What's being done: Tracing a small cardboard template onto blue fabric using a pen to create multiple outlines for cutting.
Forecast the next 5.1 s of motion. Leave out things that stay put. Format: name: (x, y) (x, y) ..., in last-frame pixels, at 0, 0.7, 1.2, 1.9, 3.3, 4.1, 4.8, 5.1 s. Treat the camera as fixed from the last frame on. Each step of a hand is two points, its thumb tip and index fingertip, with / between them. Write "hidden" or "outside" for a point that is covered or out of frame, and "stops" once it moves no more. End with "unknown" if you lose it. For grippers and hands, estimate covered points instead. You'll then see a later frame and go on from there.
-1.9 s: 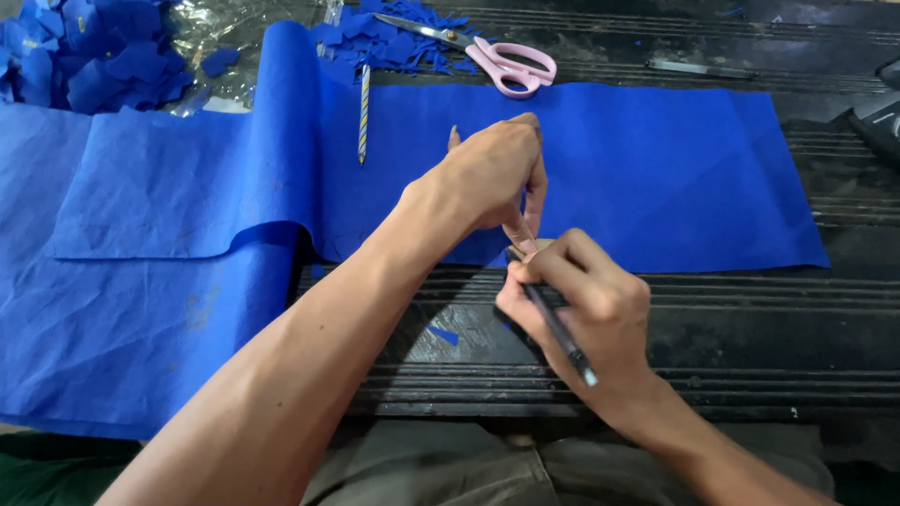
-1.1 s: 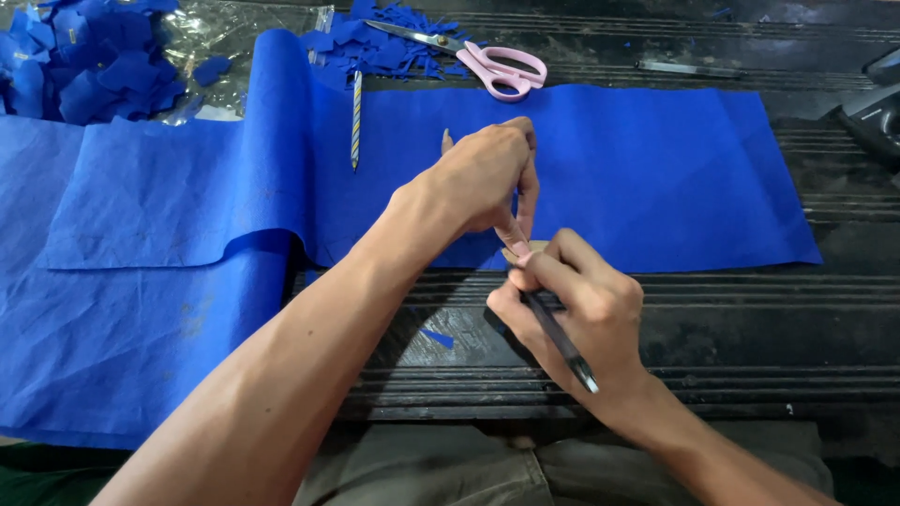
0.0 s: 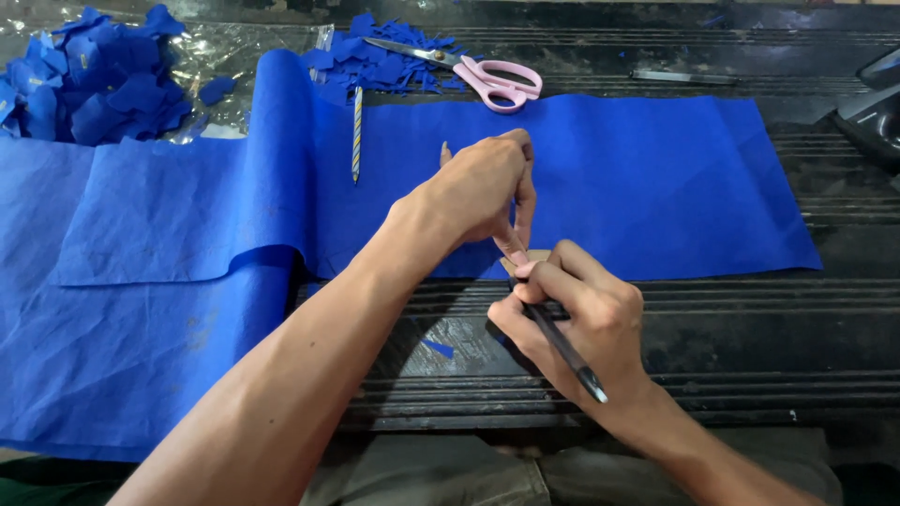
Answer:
black and grey ballpoint pen: (560, 342) (651, 307) (650, 229) (595, 228) stops
small cardboard template: (525, 261) (523, 257) (496, 214) (480, 240) stops
left hand: (524, 271)/(528, 239) (518, 264)/(524, 237) (488, 248)/(498, 224) (474, 232)/(476, 231) stops
right hand: (520, 282)/(538, 311) (596, 244)/(603, 251) (570, 226)/(579, 205) (525, 263)/(519, 243) (513, 262)/(519, 251) (517, 273)/(522, 256) (515, 272)/(516, 256) (520, 273)/(525, 258)

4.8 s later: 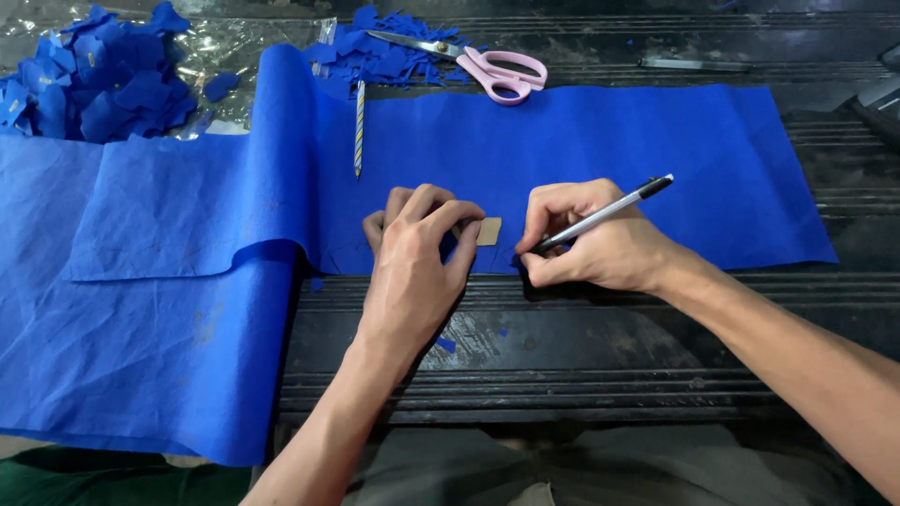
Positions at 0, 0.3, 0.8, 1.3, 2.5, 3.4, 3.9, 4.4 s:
black and grey ballpoint pen: (595, 218) (597, 218) (597, 217) (600, 211) (601, 218) (601, 222) (643, 158) (590, 211)
small cardboard template: (485, 231) (485, 229) (489, 255) (486, 254) (491, 255) stops
left hand: (476, 228)/(479, 225) (475, 224)/(478, 221) (473, 233)/(466, 230) (505, 264)/(490, 244) (497, 271)/(491, 249) (503, 280)/(498, 259) stops
right hand: (521, 263)/(522, 246) (526, 264)/(531, 249) (519, 263)/(532, 249) (527, 253)/(533, 247) (530, 262)/(515, 207) (528, 262)/(515, 207) (592, 131)/(564, 182) (526, 247)/(525, 239)

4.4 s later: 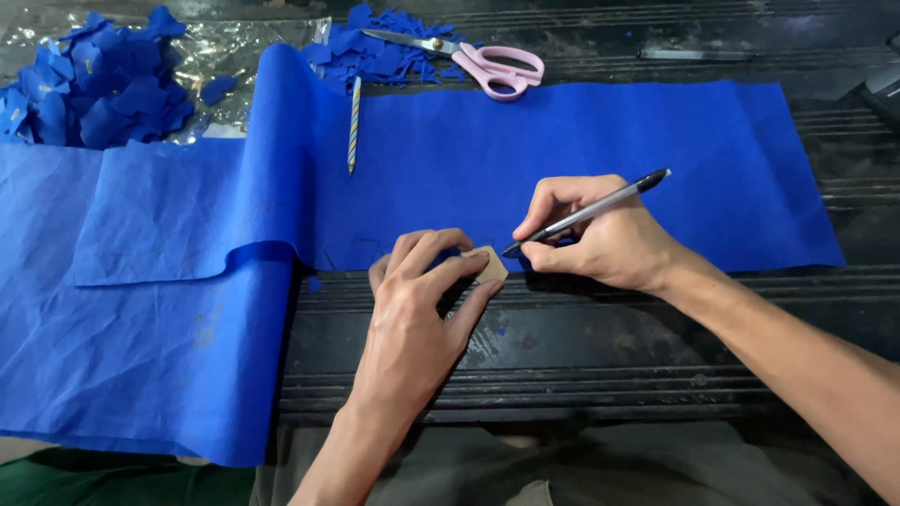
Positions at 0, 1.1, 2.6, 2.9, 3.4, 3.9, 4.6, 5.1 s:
black and grey ballpoint pen: (586, 212) (590, 222) (588, 221) (590, 218) (594, 226) (593, 220) (640, 180) (649, 210)
left hand: (498, 283)/(492, 264) (500, 284)/(494, 270) (500, 285)/(494, 274) (499, 283)/(493, 274) (501, 286)/(493, 275) (500, 287)/(494, 274) (473, 264)/(476, 252) (492, 275)/(479, 257)
right hand: (522, 249)/(522, 241) (523, 262)/(530, 253) (523, 257)/(530, 252) (524, 255)/(528, 251) (521, 263)/(533, 259) (529, 261)/(536, 254) (567, 161)/(573, 178) (567, 200)/(574, 188)

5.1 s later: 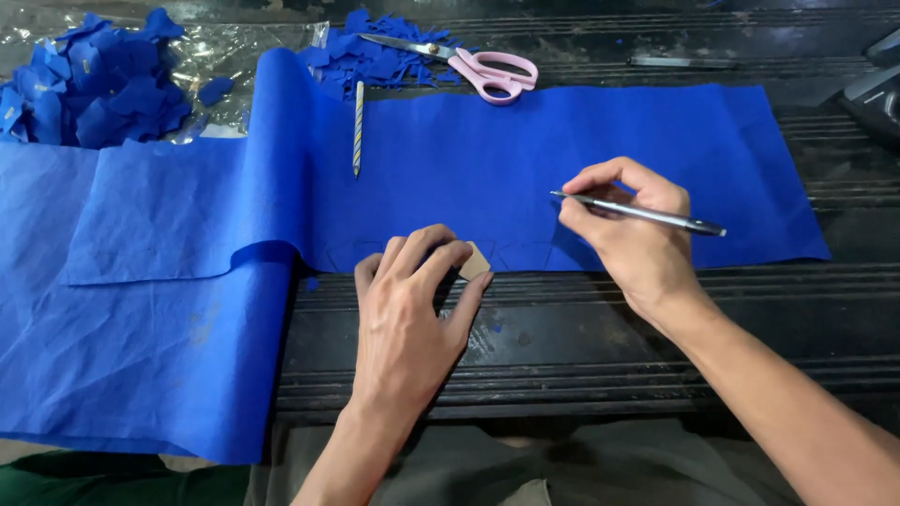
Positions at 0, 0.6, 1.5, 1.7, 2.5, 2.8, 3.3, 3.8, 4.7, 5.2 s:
black and grey ballpoint pen: (638, 212) (593, 233) (582, 255) (585, 254) (578, 261) (578, 263) (587, 260) stops
right hand: (560, 203)/(567, 191) (519, 236)/(517, 230) (507, 252)/(511, 252) (511, 244)/(519, 248) (505, 249)/(512, 253) (504, 251)/(515, 256) (516, 240)/(525, 251) (524, 238)/(532, 250) stops

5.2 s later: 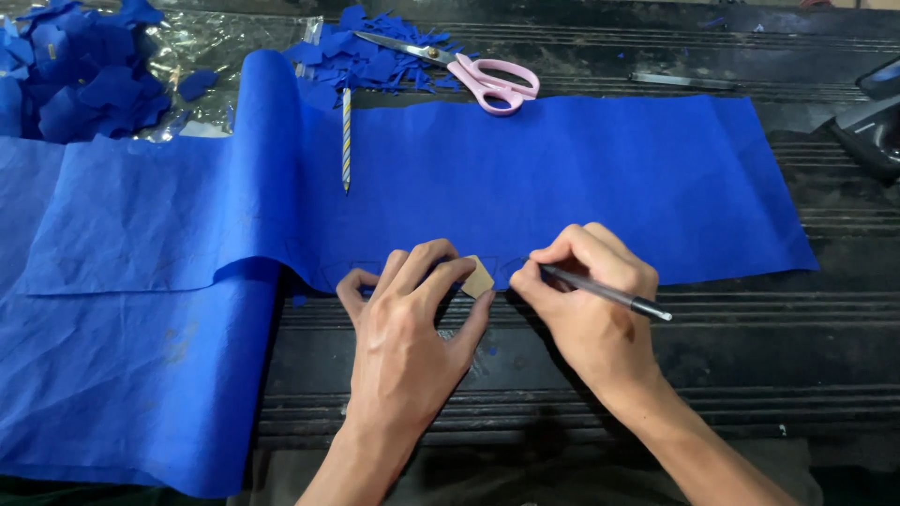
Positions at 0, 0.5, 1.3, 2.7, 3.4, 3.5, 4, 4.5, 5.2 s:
black and grey ballpoint pen: (600, 290) (601, 292) (621, 284) (612, 232) (611, 233) (613, 235) (614, 234) (615, 233) (625, 243)
right hand: (533, 256)/(542, 271) (534, 258)/(545, 271) (542, 249)/(554, 261) (532, 260)/(547, 252) (531, 259)/(548, 253) (537, 264)/(550, 260) (536, 263)/(550, 258) (534, 257)/(547, 250) (536, 258)/(553, 254)

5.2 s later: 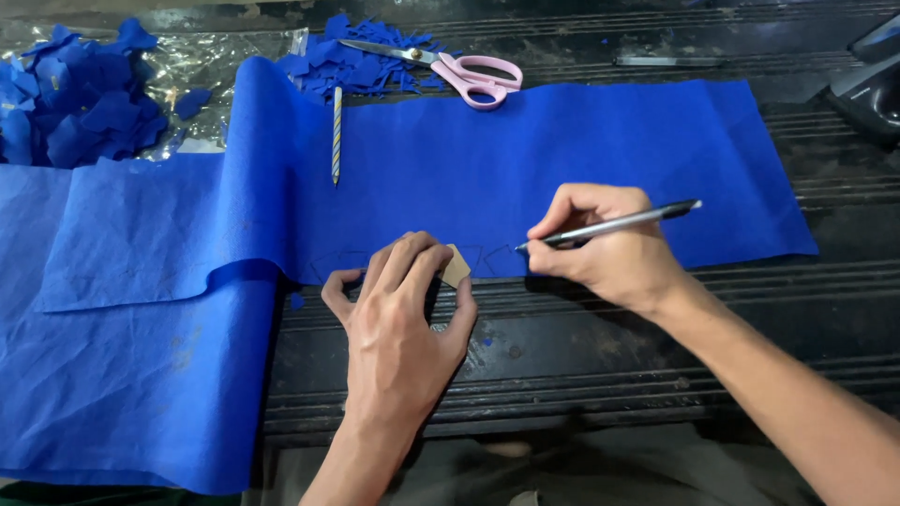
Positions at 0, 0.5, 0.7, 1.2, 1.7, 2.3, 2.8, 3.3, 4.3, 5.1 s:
black and grey ballpoint pen: (609, 226) (607, 230) (607, 234) (607, 236) (608, 245) (608, 243) (607, 243) (643, 212) (644, 232) (615, 244)
small cardboard template: (454, 266) (499, 248) (498, 247) (486, 252) (486, 252) (486, 252) (485, 250) (485, 253) (505, 234) (527, 234)
left hand: (461, 280)/(456, 259) (501, 261)/(512, 254) (497, 260)/(510, 250) (489, 262)/(493, 254) (496, 258)/(492, 251) (495, 258)/(491, 254) (494, 257)/(491, 254) (495, 260)/(488, 253) (507, 248)/(513, 239) (516, 235)/(530, 241)
right hand: (523, 248)/(539, 242) (525, 248)/(536, 244) (525, 249)/(537, 249) (527, 247)/(539, 248) (527, 252)/(546, 254) (526, 253)/(544, 256) (526, 251)/(544, 256) (553, 216)/(567, 210) (559, 231)/(568, 233) (552, 251)/(561, 215)

